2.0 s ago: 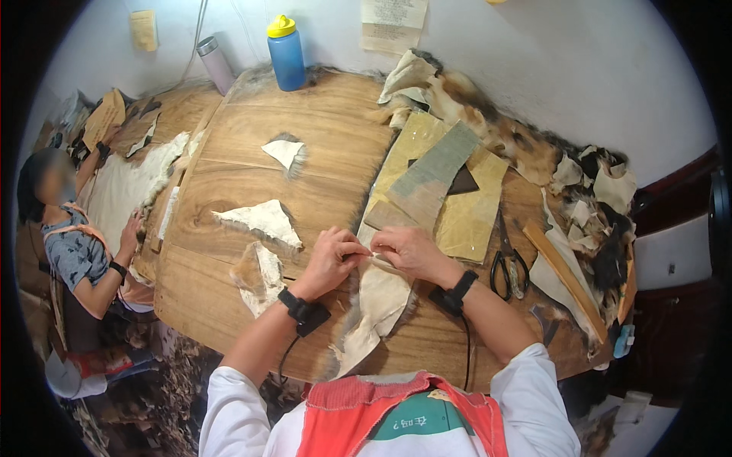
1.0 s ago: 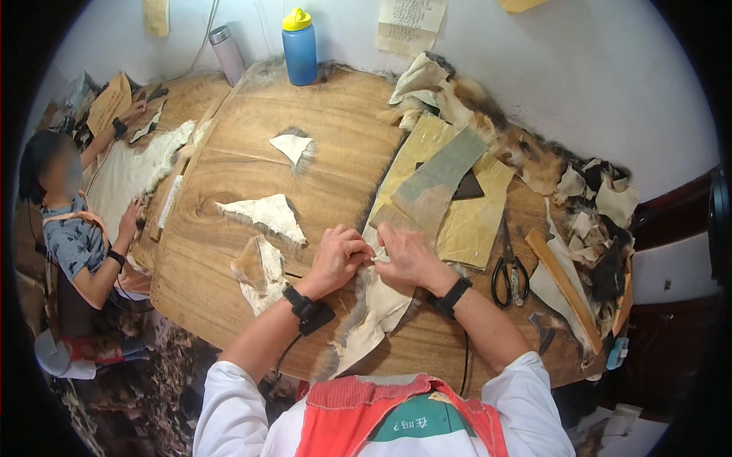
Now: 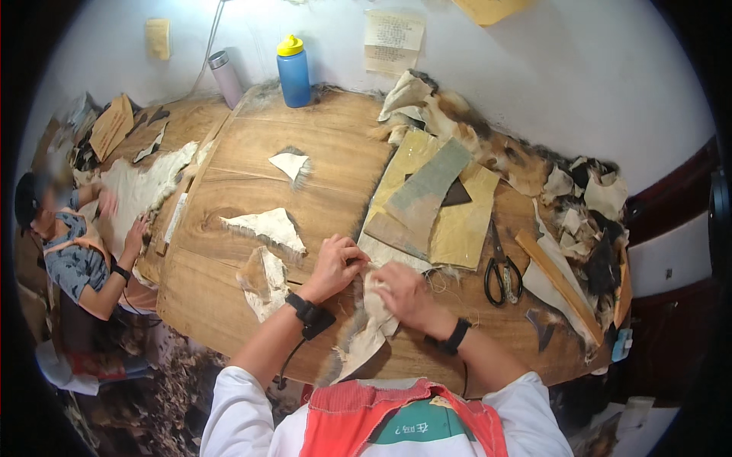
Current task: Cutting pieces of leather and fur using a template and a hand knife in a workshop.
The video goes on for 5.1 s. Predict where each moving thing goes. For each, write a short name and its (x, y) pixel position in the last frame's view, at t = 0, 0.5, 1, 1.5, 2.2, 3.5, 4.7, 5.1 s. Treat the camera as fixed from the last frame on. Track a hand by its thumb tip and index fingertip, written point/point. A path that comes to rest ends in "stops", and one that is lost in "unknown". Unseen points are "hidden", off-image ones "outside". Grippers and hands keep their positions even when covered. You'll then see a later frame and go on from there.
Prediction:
cream fur pelt, leather side up: (375, 306) (373, 322) (381, 299) (380, 294) (382, 287) (385, 288) (385, 298) (382, 295)
needle with white thread: (373, 278) (355, 268) (477, 313) (395, 276) (361, 320) (359, 318) (392, 308) (441, 282)
left hand: (362, 266)/(364, 263) (361, 264)/(363, 260) (361, 267)/(366, 262) (360, 266)/(363, 262) (347, 269)/(360, 260) (364, 266)/(362, 264) (357, 273)/(364, 273) (368, 348)/(371, 338)
right hand: (370, 300)/(372, 291) (361, 289)/(362, 288) (506, 302)/(501, 301) (400, 285)/(403, 286) (370, 348)/(369, 343) (363, 332)/(362, 331) (413, 322)/(424, 327) (441, 291)/(446, 288)

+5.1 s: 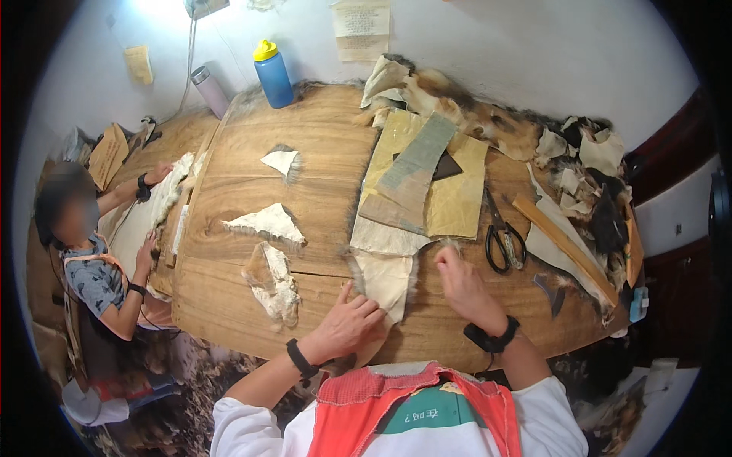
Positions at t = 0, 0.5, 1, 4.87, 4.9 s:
cream fur pelt, leather side up: (384, 274) (386, 279) (387, 272) (409, 276) (409, 276)
yellow paper template: (423, 177) (423, 177) (423, 177) (396, 219) (396, 220)
left hand: (376, 329)/(379, 319) (384, 302)/(371, 253) (376, 310)/(373, 256) (361, 356)/(367, 337) (360, 357)/(366, 338)
right hand: (440, 262)/(445, 260) (390, 252)/(389, 250) (411, 258)/(408, 256) (398, 323)/(383, 314) (397, 324)/(382, 315)

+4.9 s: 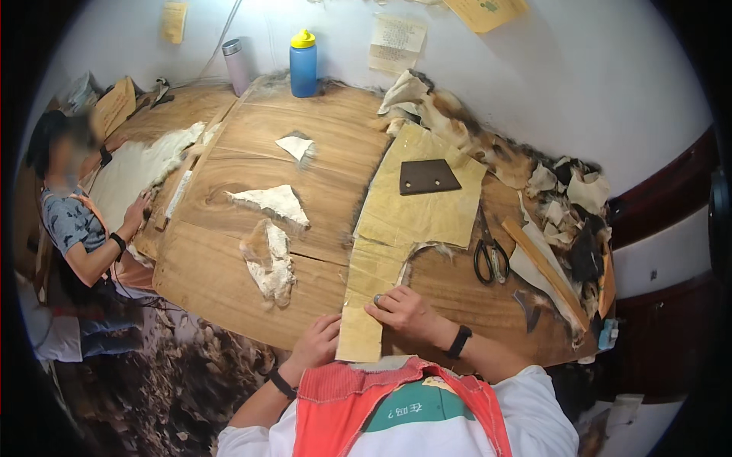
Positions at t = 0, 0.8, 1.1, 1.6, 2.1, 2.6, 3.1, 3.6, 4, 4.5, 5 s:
cream fur pelt, leather side up: (404, 274) (404, 273) (404, 272) (407, 271) (334, 322) hidden hidden hidden hidden hidden hidden
left hand: (344, 348)/(353, 329) (350, 326)/(342, 317) (347, 325)/(340, 319) (359, 322)/(349, 316) (325, 318)/(318, 319) (384, 332)/(373, 295) stops
right hand: (385, 318)/(372, 307) (378, 318)/(372, 303) (374, 316)/(373, 298) (378, 314)/(374, 295) (376, 325)/(369, 296) (385, 318)/(377, 290) stops

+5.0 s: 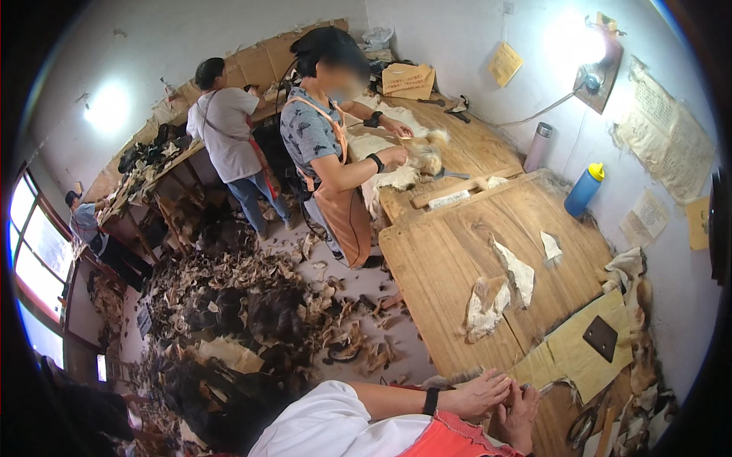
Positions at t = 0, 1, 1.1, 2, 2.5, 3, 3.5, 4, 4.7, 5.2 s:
cream fur pelt, leather side up: hidden hidden hidden hidden hidden hidden (529, 391) (529, 391) (529, 391) (460, 387)
metal hand knife: outside outside outside outside outside outside outside outside outside (558, 348)

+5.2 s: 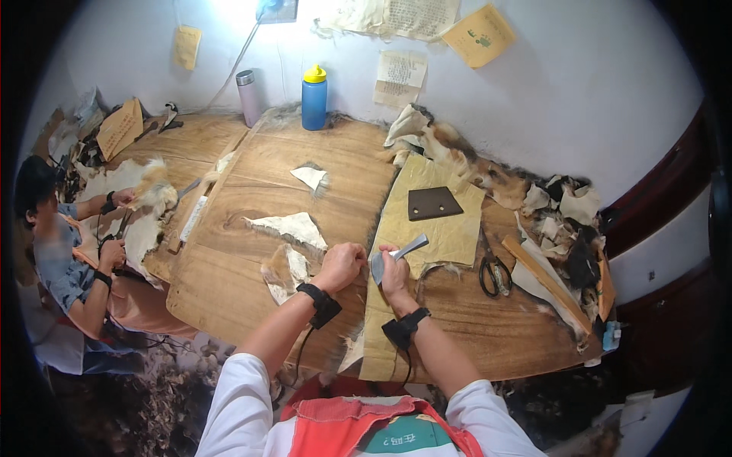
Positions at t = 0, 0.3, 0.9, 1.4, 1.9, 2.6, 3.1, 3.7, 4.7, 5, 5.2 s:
cream fur pelt, leather side up: (353, 348) (358, 342) (357, 344) (414, 293) (414, 293) (402, 302) (402, 309) (399, 296) (402, 302) stops
metal hand knife: (392, 256) (382, 258) (379, 260) (429, 324) (423, 260) (420, 268) (421, 269) (410, 283) (415, 283) stops
left hand: (364, 260)/(364, 260) (364, 259)/(363, 259) (355, 258)/(356, 256) (421, 356)/(419, 342) (415, 269)/(410, 278) (411, 283)/(406, 282) (416, 281)/(413, 279) (403, 284)/(399, 284) (406, 287)/(401, 285) stops
right hand: (386, 248)/(379, 247) (380, 256)/(378, 255) (376, 261)/(375, 258) (418, 306)/(417, 329) (420, 287)/(420, 289) (408, 290)/(412, 290) (410, 293)/(414, 289) (411, 284)/(410, 288) (422, 278)/(421, 287) (402, 293)/(409, 292) (400, 295)/(407, 293)

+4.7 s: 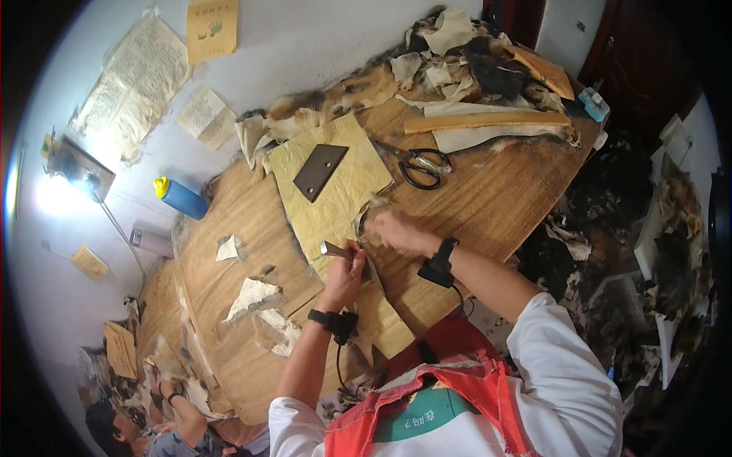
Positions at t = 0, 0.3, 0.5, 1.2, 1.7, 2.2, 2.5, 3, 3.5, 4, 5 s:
cream fur pelt, leather side up: (373, 265) (372, 266) (374, 268) (367, 253) (366, 248) (374, 263) (374, 263) (377, 330) (366, 338) (357, 316) (364, 284)
metal hand knife: (345, 255) (347, 249) (348, 249) (354, 278) (354, 277) (396, 309) (416, 284) (385, 306) (379, 313) (417, 278) (331, 248)
small fur tuft: hidden hidden hidden (371, 231) (375, 254) (440, 224) stops
left hand: (362, 251)/(358, 253) (363, 248)/(359, 250) (363, 247)/(358, 247) (376, 275)/(369, 275) (376, 278)/(372, 279) (395, 319)/(387, 313) (402, 359)/(382, 333) (382, 358)/(378, 345) (366, 350)/(364, 347) (349, 311)/(358, 301) (319, 270)/(317, 268)
right hand: (369, 231)/(377, 237) (367, 258)/(374, 250) (367, 260)/(373, 251) (372, 237)/(376, 240) (373, 263)/(375, 259) (383, 325)/(380, 285) (408, 268)/(399, 280) (373, 314)/(368, 303) (371, 322)/(363, 311) (409, 278)/(396, 271) (324, 256)/(322, 254)

